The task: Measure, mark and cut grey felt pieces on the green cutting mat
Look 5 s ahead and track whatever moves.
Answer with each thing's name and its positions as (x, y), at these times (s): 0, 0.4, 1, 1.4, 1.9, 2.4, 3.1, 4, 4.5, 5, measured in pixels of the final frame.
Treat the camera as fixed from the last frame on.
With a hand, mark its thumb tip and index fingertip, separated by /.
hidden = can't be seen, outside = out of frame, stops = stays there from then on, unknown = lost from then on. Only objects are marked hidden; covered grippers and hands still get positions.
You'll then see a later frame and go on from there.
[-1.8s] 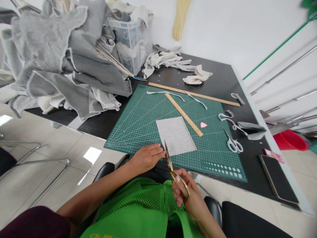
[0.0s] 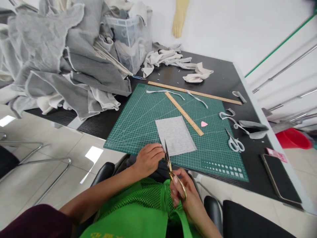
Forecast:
left hand: (160, 156)/(165, 156) (159, 157)/(166, 157) (160, 160)/(165, 158) (160, 160)/(165, 158) (161, 160)/(166, 158) (160, 160)/(166, 158) (161, 161)/(166, 159) (161, 162)/(165, 161) (161, 161)/(165, 161) (160, 157)/(164, 158)

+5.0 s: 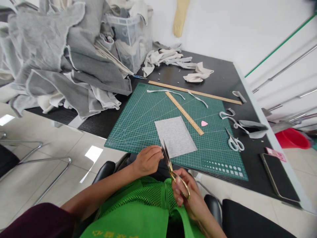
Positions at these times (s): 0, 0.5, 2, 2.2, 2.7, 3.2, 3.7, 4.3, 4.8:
gold-handled scissors: (171, 171) (171, 173) (175, 183) (176, 188) (178, 188) (179, 184) (176, 181) (168, 175) (167, 176)
left hand: (161, 156)/(164, 156) (161, 134)/(164, 125) (163, 149)/(167, 150) (162, 151)/(168, 151) (165, 151)/(167, 154) (165, 155)/(167, 154) (160, 152)/(166, 154) (159, 153)/(164, 154) (159, 156)/(164, 156)
right hand: (178, 175)/(175, 177) (176, 179)/(173, 179) (186, 192)/(179, 194) (187, 199)/(179, 196) (188, 205)/(183, 203) (188, 200)/(183, 196) (181, 193)/(179, 192) (169, 184)/(169, 184) (168, 185)/(169, 184)

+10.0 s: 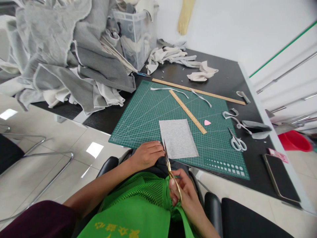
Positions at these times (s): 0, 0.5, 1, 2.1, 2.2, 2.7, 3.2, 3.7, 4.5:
gold-handled scissors: (170, 171) (170, 171) (171, 172) (182, 184) (185, 183) (183, 177) (181, 180) (179, 169) (182, 171)
grey felt square: (178, 138) (178, 138) (178, 138) (178, 140) (176, 139) (165, 129) (162, 134) (162, 135) (159, 138)
left hand: (162, 155)/(166, 155) (162, 155)/(166, 155) (162, 155)/(167, 155) (167, 164)/(172, 151) (167, 161)/(171, 147) (171, 153)/(171, 142) (176, 154)/(172, 149) (175, 156)/(175, 151) (175, 143)/(174, 131)
right hand: (171, 179)/(170, 179) (174, 178)/(172, 179) (174, 178)/(172, 180) (195, 199)/(181, 185) (197, 198)/(182, 184) (188, 195)/(181, 178) (184, 195)/(178, 183) (179, 179)/(176, 171) (183, 182)/(180, 177)

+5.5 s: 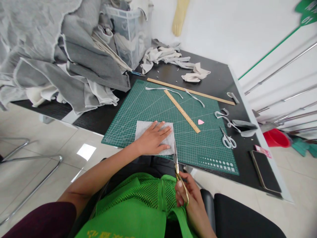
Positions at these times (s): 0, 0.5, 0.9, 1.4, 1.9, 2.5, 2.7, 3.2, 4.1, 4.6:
gold-handled scissors: (177, 171) (177, 171) (177, 171) (177, 172) (177, 169) (176, 164) (176, 164) (176, 165) stops
right hand: (178, 182)/(176, 176) (179, 182)/(176, 176) (179, 183)/(176, 178) (178, 183)/(175, 178) (179, 179)/(177, 175) (176, 173)/(176, 170) (176, 175)/(176, 170) stops

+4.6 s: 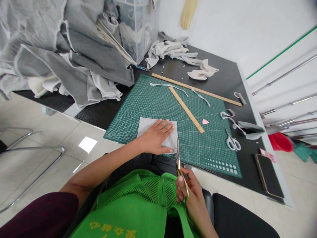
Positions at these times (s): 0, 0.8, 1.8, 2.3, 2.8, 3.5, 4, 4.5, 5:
right hand: (179, 177)/(177, 172) (177, 177)/(176, 171) (178, 175)/(178, 170) (179, 175)/(177, 171) (181, 175)/(179, 172) (178, 177)/(177, 171) (179, 176)/(178, 172) (178, 170)/(177, 168) (178, 171)/(177, 168)

